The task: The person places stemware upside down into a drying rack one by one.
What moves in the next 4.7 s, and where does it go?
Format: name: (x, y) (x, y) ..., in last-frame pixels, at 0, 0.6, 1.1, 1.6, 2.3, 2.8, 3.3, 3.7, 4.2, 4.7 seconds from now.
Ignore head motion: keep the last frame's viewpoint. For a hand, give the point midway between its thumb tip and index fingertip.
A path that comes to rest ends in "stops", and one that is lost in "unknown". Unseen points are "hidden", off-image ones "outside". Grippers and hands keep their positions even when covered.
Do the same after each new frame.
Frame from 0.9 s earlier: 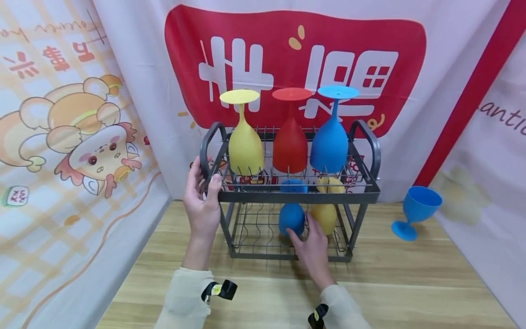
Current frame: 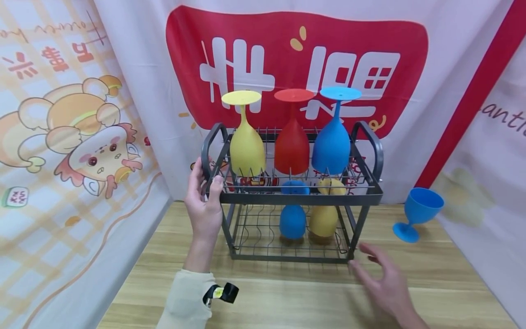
blue plastic goblet: (419, 211) (419, 211) (419, 211) (419, 211) (397, 209) (398, 211) (411, 221) (414, 232) (397, 248) (376, 253)
left hand: (207, 167) (207, 167) (207, 166) (207, 166) (207, 166) (207, 166) (206, 167) (207, 167) (206, 167) (205, 187)
right hand: (351, 251) (425, 218) (435, 204) (421, 200) (399, 204) (400, 205) (411, 213) (409, 227) (388, 246) (360, 252)

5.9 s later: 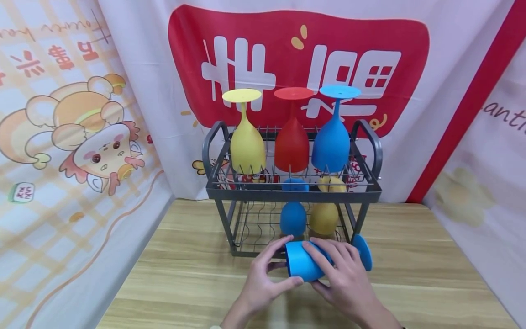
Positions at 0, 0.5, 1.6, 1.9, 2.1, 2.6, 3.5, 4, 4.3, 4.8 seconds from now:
blue plastic goblet: (319, 259) (320, 260) (330, 263) (336, 266) (338, 268) (339, 270) (313, 254) (284, 245) (274, 240) (262, 229)
left hand: (293, 255) (293, 255) (300, 260) (306, 264) (307, 266) (304, 266) (198, 197) (208, 163) stops
right hand: (298, 265) (299, 265) (333, 260) (332, 261) (332, 264) (332, 266) (304, 251) (277, 246) (267, 241) (257, 230)

